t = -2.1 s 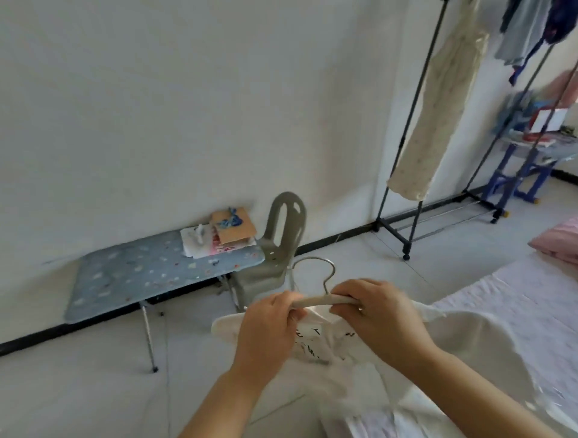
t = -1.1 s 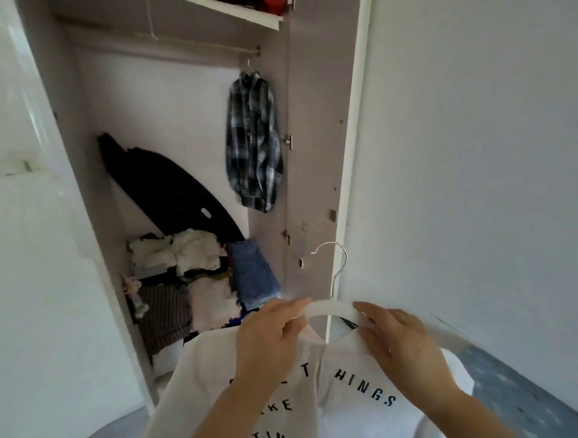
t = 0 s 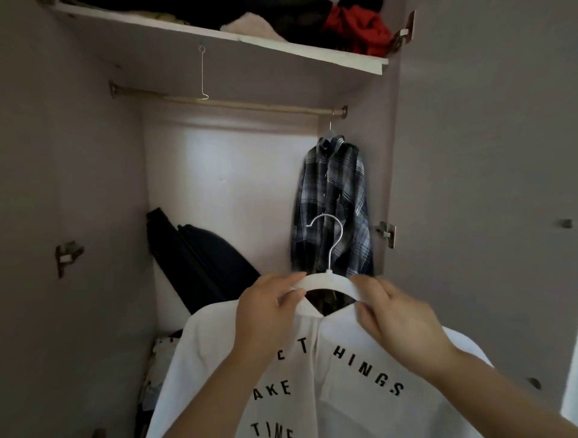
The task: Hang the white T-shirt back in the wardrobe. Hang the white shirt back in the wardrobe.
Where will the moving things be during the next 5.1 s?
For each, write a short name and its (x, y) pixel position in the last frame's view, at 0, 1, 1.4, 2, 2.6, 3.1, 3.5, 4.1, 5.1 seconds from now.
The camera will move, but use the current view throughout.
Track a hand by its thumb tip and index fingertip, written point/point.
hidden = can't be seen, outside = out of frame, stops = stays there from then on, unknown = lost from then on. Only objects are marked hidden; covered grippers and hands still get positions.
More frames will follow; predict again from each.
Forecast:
white shirt with black lettering on hanger: (323, 388) (319, 216) (320, 197) (313, 189) (318, 202) (313, 197) (313, 197) hidden hidden
left hand: (300, 289)/(304, 271) (274, 223)/(279, 208) (269, 229)/(261, 208) (264, 207)/(264, 202) (275, 219)/(277, 205) (299, 261)/(301, 248) (345, 343)/(353, 326) outside unknown
right hand: (356, 302)/(348, 273) (332, 149)/(330, 142) (328, 130)/(325, 119) (326, 138)/(324, 131) (321, 154)/(317, 146) (327, 254)/(323, 244) (379, 376)/(375, 359) unknown

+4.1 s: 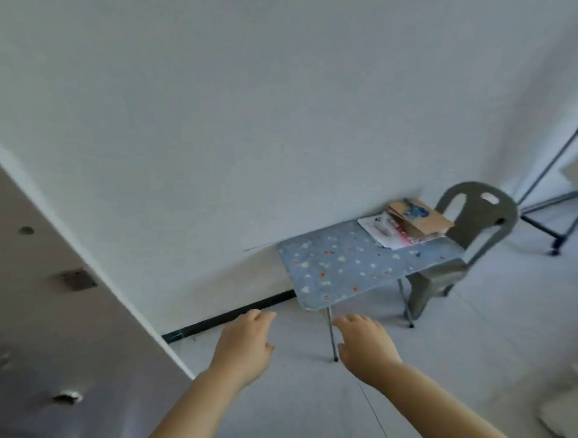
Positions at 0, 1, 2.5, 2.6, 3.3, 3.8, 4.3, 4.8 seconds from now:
left hand: (276, 333)/(275, 301) outside outside outside outside outside outside outside
right hand: (338, 335)/(329, 314) outside outside outside outside outside outside outside

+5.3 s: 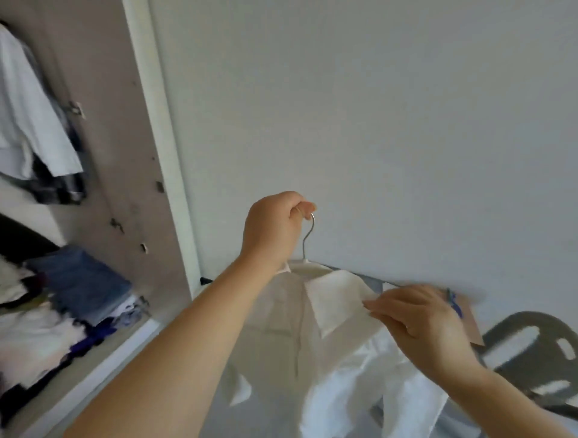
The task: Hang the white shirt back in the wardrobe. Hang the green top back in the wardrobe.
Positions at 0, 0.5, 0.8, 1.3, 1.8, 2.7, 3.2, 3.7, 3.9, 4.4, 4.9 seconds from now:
plain white collared shirt on hanger: (321, 361) (207, 311) (138, 282) (47, 233) outside hidden hidden outside outside outside hidden
left hand: (302, 202)/(311, 211) (152, 168)/(158, 177) (53, 206)/(25, 181) outside outside unknown
right hand: (373, 313)/(370, 310) (228, 235)/(227, 237) (149, 205)/(154, 211) (35, 164)/(10, 149) outside unknown

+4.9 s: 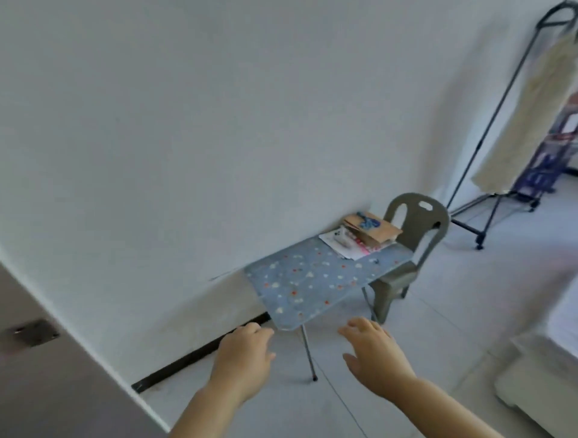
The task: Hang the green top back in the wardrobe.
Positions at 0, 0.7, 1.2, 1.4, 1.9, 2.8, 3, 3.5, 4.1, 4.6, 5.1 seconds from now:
left hand: (276, 344)/(274, 323) outside outside outside outside outside outside outside outside outside outside
right hand: (340, 349)/(333, 324) outside outside outside outside outside outside outside outside outside outside

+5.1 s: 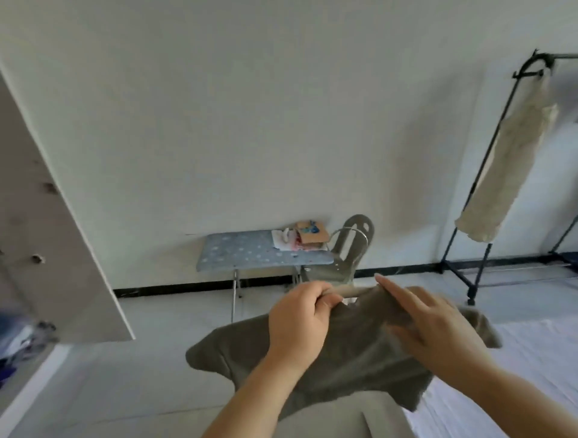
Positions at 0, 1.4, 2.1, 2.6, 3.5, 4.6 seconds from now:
green short-sleeved top on hanger: (352, 352) outside outside outside outside outside
left hand: (338, 292)/(335, 293) outside outside outside outside outside
right hand: (380, 321)/(377, 269) outside outside outside outside outside

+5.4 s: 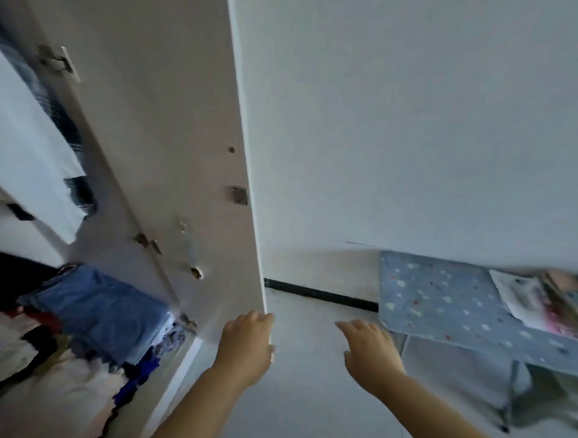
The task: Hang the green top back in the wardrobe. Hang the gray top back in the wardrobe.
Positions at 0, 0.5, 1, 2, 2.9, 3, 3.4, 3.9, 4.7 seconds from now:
left hand: (272, 334)/(273, 310) outside unknown
right hand: (346, 342)/(334, 311) outside unknown

